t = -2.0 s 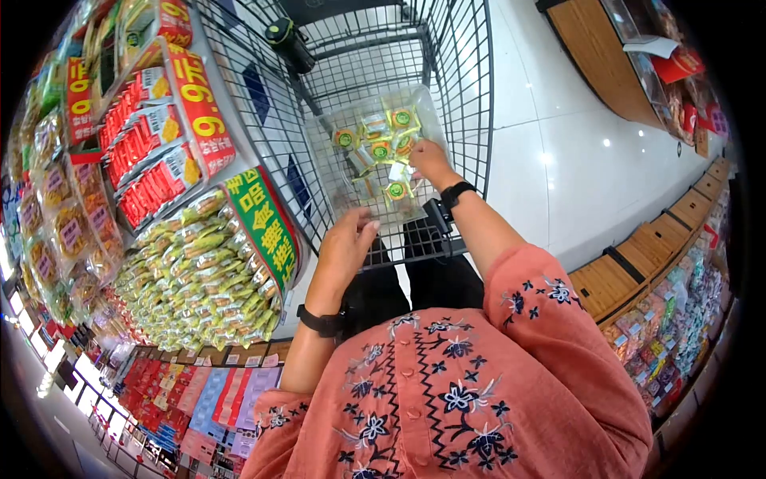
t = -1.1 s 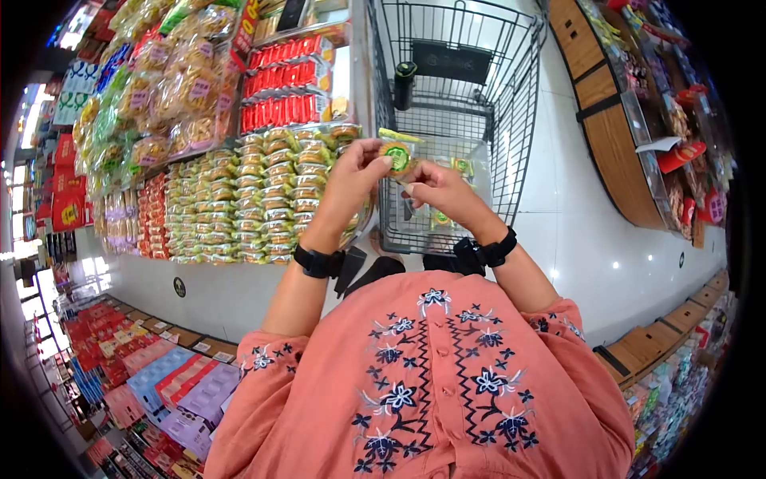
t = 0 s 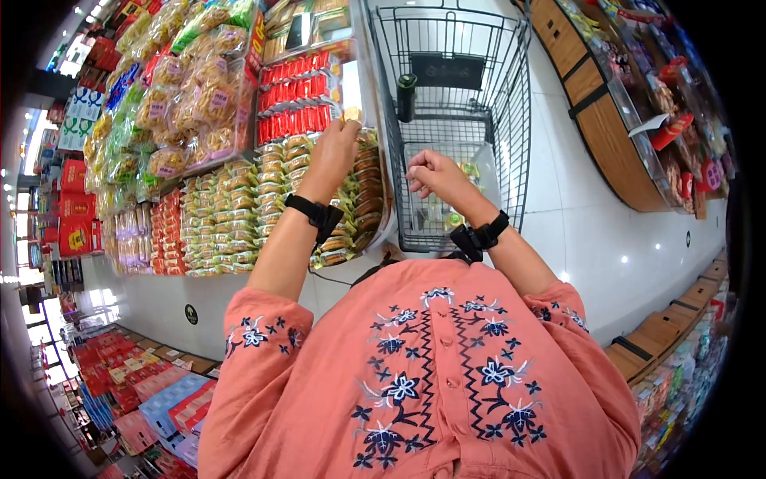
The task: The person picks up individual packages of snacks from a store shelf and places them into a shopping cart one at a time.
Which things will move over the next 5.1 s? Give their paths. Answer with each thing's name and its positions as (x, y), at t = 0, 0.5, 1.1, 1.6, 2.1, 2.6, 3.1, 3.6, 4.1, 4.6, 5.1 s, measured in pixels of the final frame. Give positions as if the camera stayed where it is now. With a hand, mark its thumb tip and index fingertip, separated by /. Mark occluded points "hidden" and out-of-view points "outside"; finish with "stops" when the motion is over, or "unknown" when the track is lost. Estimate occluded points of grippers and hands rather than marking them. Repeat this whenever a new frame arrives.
green-labelled wrapped pastry: hidden hidden hidden hidden hidden (470, 188) (470, 188) (470, 188) (468, 189) (467, 180) (466, 155)
left hand: (351, 141)/(356, 126) (344, 138)/(346, 127) (355, 145)/(358, 129) (356, 142)/(357, 134) (360, 148)/(359, 136) (438, 199)/(436, 182) (449, 205)/(442, 197) (451, 209)/(443, 203) (453, 207)/(447, 201) (454, 206)/(448, 200) (452, 168)/(442, 160)
right hand: (413, 169)/(410, 169) (414, 172)/(412, 171) (415, 172)/(413, 171) (382, 152)/(378, 140) (388, 153)/(385, 144) (444, 197)/(439, 198) (465, 205)/(462, 209) (473, 192)/(475, 193) (466, 193)/(477, 186) (464, 184)/(473, 179) (469, 160)/(477, 138)

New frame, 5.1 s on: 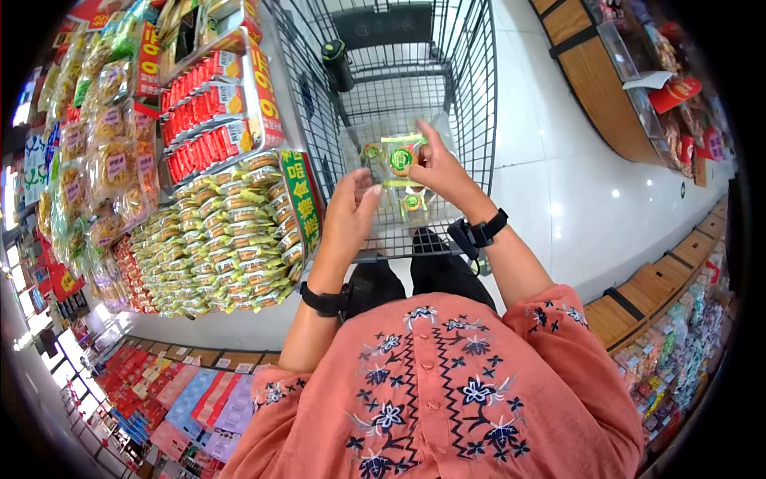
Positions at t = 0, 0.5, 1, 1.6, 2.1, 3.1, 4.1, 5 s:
green-labelled wrapped pastry: (401, 159) (318, 223) (255, 217) (243, 186) (246, 184) (247, 187) hidden hidden
left hand: (378, 189)/(367, 173) (274, 221)/(267, 199) (217, 236)/(212, 215) (228, 224)/(219, 206) (252, 206)/(241, 193) (249, 216)/(238, 199) (383, 229)/(378, 219) (389, 232)/(385, 225)
right hand: (403, 169)/(418, 126) (329, 234)/(334, 201) (272, 217)/(263, 199) (267, 196)/(254, 187) (276, 196)/(266, 181) (301, 185)/(302, 163) (429, 178)/(430, 172) (418, 188)/(429, 179)

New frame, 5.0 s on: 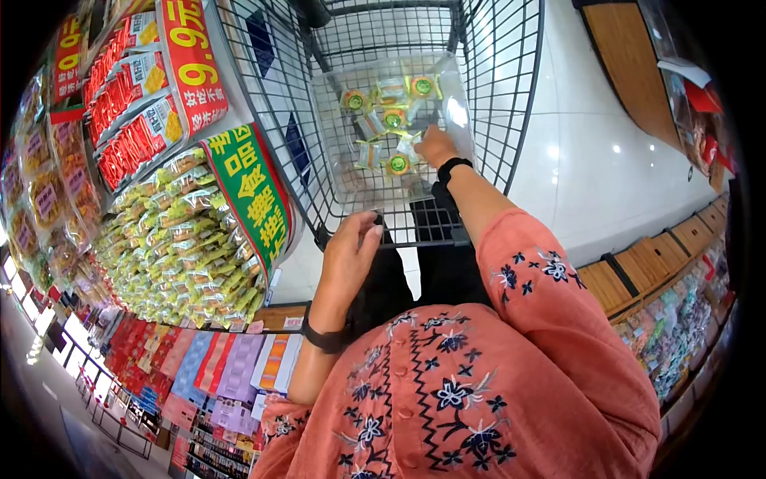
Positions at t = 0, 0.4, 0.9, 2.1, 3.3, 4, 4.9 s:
green-labelled wrapped pastry: (408, 146) (413, 145) (292, 293) (195, 295) (188, 235) (186, 231) (185, 248)
left hand: (377, 229)/(371, 216) (357, 248)/(351, 229) (307, 312)/(279, 294) (193, 286)/(170, 267) (195, 235)/(176, 230) (201, 226)/(182, 219) (310, 295)/(294, 272)
right hand: (414, 146)/(428, 134) (409, 129)/(424, 114) (299, 266)/(311, 242) (218, 287)/(222, 262) (225, 216)/(226, 204) (228, 221)/(216, 210) (415, 125)/(419, 116)

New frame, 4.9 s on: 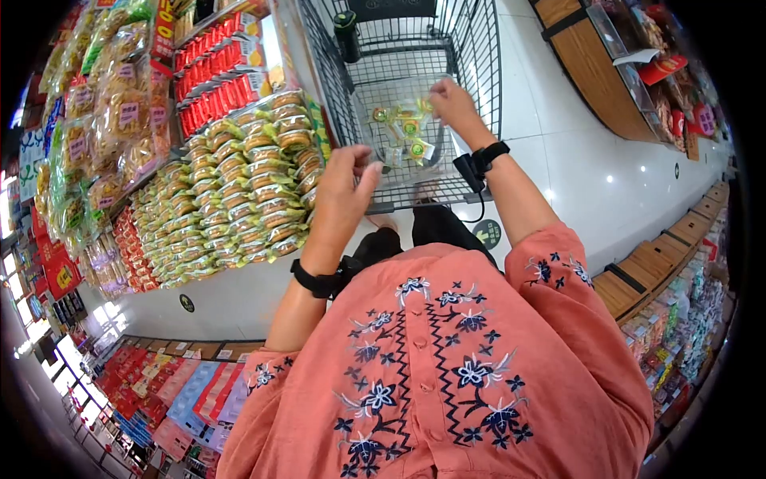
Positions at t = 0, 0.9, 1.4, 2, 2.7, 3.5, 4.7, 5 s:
green-labelled wrapped pastry: (418, 150) (418, 150) (411, 157) (411, 169) (393, 112) (295, 162) (289, 153) (292, 152)
left hand: (376, 166)/(365, 152) (407, 168)/(398, 159) (403, 167)/(395, 162) (399, 173)/(392, 168) (394, 151)/(378, 131) (290, 172)/(279, 150) (282, 165)/(273, 146) (283, 163)/(275, 148)
right hand: (431, 96)/(432, 95) (418, 153)/(412, 145) (414, 162)/(411, 151) (410, 180)/(413, 170) (400, 109)/(389, 110) (310, 159)/(313, 147) (312, 148)/(316, 142) (317, 148)/(319, 141)

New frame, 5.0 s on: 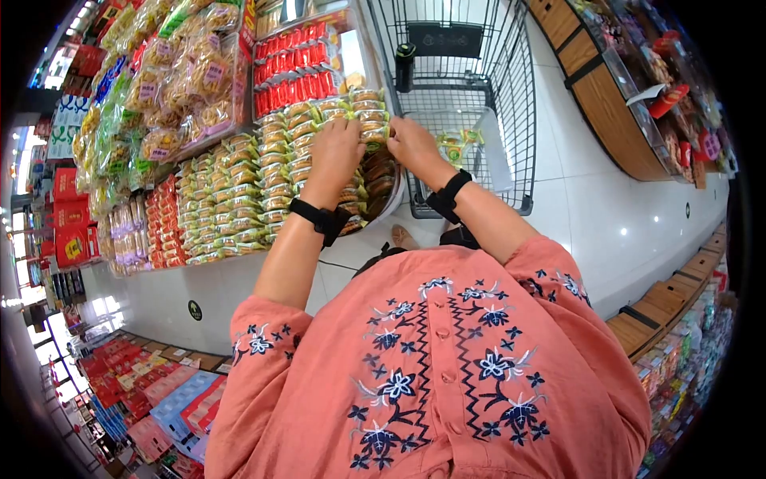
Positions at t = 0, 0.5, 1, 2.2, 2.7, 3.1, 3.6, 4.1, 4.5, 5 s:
green-labelled wrapped pastry: (375, 133) (377, 136) (380, 135) (383, 117) hidden hidden hidden hidden hidden hidden
green-labelled wrapped pastry: (441, 156) (441, 156) (441, 156) (441, 156) (441, 156) (441, 156) (446, 152) (461, 127) (467, 129) (432, 144)
left hand: (360, 146)/(357, 130) (362, 148)/(360, 131) (367, 147)/(366, 122) (449, 150)/(441, 139) (461, 176)/(454, 172) (457, 176)/(451, 173) (456, 175)/(450, 168) (461, 140)/(447, 128) (462, 132)/(453, 128) (423, 142)/(422, 132)
right hand: (392, 139)/(393, 134) (389, 145)/(393, 130) (392, 146)/(399, 134) (473, 132)/(472, 132) (451, 160)/(451, 162) (446, 161)/(445, 166) (453, 152)/(451, 158) (474, 131)/(474, 139) (470, 154)/(472, 149) (456, 139)/(452, 127)

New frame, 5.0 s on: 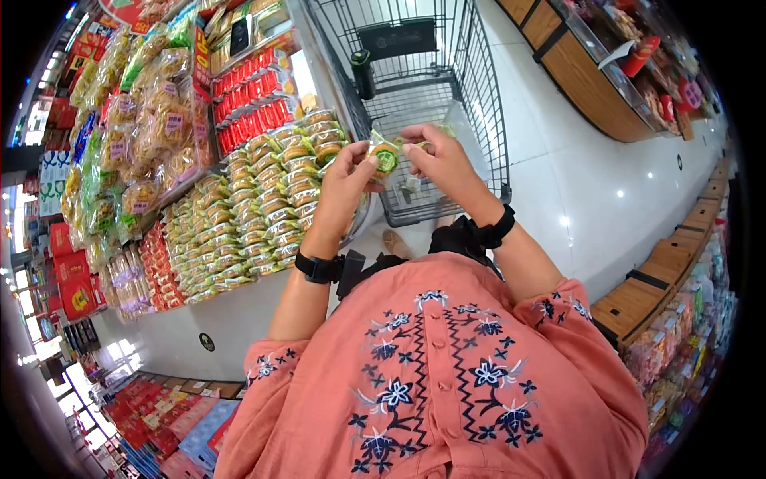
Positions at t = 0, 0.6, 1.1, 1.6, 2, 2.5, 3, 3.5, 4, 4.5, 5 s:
green-labelled wrapped pastry: (384, 158) (354, 181) (369, 176) (344, 176) (332, 173) (332, 170) (337, 166) (338, 165) (338, 165) hidden hidden
left hand: (374, 158)/(374, 147) (336, 189)/(325, 169) (328, 176)/(324, 161) (319, 165)/(319, 152) (316, 165)/(317, 153) (320, 176)/(317, 160) (330, 176)/(325, 159) (329, 178)/(322, 160) (377, 188)/(370, 173) (422, 195)/(417, 187) (434, 186)/(429, 181)
right hand: (406, 149)/(402, 136) (365, 187)/(366, 172) (378, 181)/(381, 167) (356, 183)/(357, 166) (347, 177)/(341, 161) (349, 174)/(344, 161) (351, 173)/(348, 156) (358, 175)/(362, 153) (400, 161)/(401, 154) (447, 156)/(446, 157) (438, 149)/(440, 145)

